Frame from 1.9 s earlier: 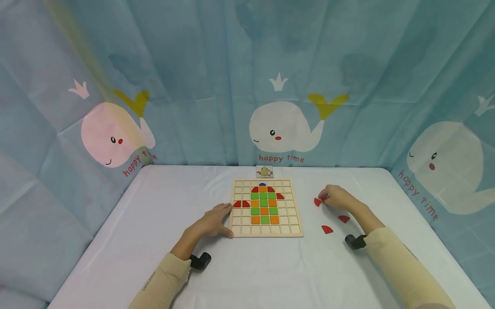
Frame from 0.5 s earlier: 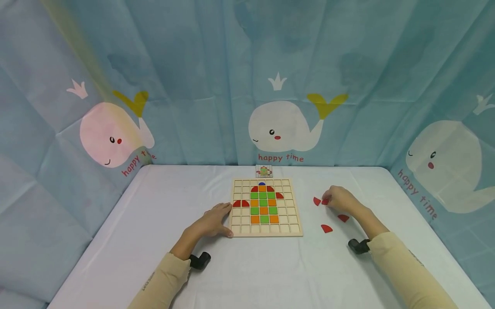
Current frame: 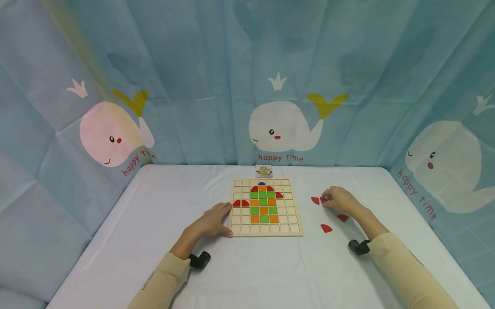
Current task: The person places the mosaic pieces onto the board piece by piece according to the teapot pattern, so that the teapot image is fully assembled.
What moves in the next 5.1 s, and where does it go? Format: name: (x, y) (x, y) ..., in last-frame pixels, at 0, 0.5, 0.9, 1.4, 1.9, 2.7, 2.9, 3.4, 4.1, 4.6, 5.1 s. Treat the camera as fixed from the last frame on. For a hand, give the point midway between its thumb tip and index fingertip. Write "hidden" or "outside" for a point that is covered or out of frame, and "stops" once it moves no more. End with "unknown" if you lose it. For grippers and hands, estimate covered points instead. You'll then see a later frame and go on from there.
red quarter-circle mosaic piece: (323, 200) (323, 198) (316, 197) (303, 197) (292, 198) (289, 202) stops
right hand: (319, 203) (317, 203) (311, 200) (297, 201) (285, 203) (284, 203) (290, 200) (308, 200) (310, 204) stops

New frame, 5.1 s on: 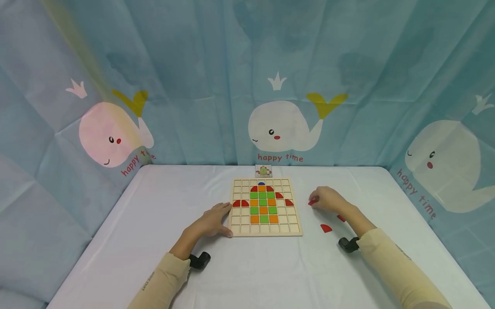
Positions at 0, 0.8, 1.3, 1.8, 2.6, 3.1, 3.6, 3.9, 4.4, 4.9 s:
red quarter-circle mosaic piece: (312, 203) (312, 203) (313, 203) (306, 202) (291, 208) stops
right hand: (307, 205) (307, 207) (306, 207) (300, 208) (284, 213) (283, 213) (294, 207) (310, 208) (331, 217) (339, 223)

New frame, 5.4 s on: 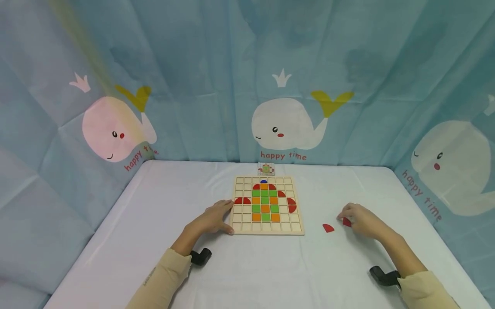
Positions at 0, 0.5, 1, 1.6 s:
red quarter-circle mosaic piece: (346, 221) (344, 223) (343, 224) (323, 211)
right hand: (343, 224) (341, 227) (339, 229) (319, 216)

